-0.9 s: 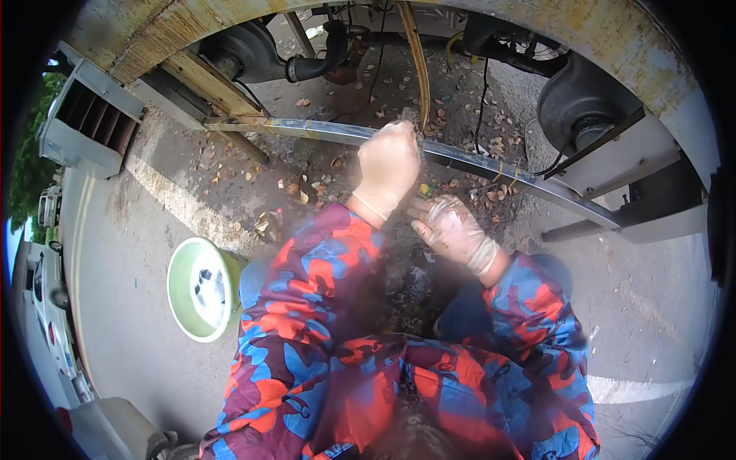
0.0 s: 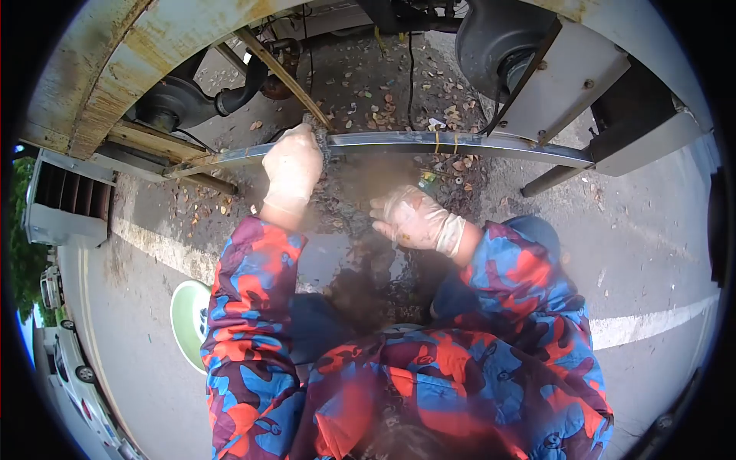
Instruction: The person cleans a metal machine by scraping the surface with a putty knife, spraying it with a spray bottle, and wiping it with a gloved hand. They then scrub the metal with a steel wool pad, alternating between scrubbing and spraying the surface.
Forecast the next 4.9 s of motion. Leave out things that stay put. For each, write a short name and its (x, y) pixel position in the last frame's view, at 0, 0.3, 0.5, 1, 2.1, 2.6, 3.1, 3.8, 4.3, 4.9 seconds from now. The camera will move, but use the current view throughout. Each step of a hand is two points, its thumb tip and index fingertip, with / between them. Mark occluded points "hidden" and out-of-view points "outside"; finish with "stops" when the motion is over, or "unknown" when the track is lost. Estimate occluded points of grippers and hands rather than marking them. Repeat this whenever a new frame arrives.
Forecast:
steel wool pad: (320, 143) (363, 143) (395, 144) (478, 153) (404, 147) outside outside outside (496, 16) (340, 91)
spray bottle with white head and green nozzle: hidden hidden hidden hidden (608, 349) (608, 349) (608, 349) (556, 311) (555, 301) hidden
left hand: (320, 136)/(316, 138) (399, 142)/(398, 143) (437, 129)/(432, 133) (473, 127)/(458, 122) (404, 131)/(405, 120) outside unknown
right hand: (378, 226)/(383, 214) (382, 238)/(386, 228) (380, 235)/(388, 224) (394, 237)/(403, 230) (397, 233)/(409, 223) (397, 231)/(411, 222) (615, 263)/(615, 247) (547, 305)/(559, 305) (554, 286)/(562, 279) (685, 278)/(675, 160)

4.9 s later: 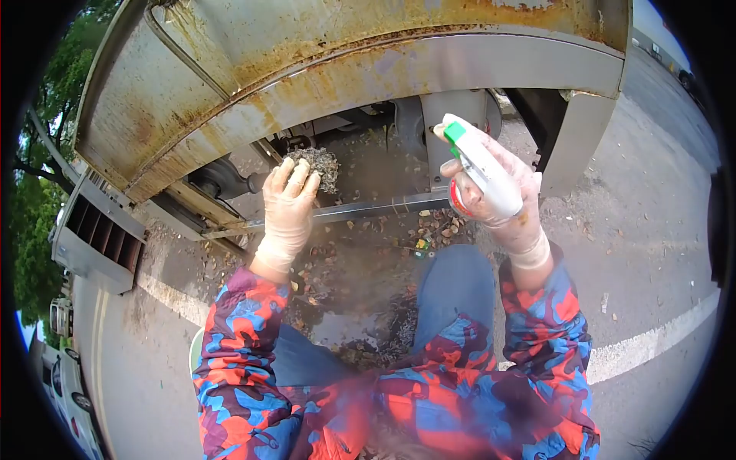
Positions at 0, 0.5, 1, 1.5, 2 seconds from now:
steel wool pad: (314, 170) (296, 183) (286, 50) (205, 207) (193, 291)
spray bottle with white head and green nozzle: (477, 176) (368, 149) (542, 280) (546, 326) hidden
left hand: (308, 193)/(317, 175) (290, 203)/(298, 186) (279, 87)/(278, 58) (215, 224)/(202, 215) (197, 297)/(187, 288)
right hand: (478, 185)/(458, 134) (379, 140)/(388, 120) (543, 271)/(557, 262) (535, 316)/(535, 317) (484, 211)/(482, 203)

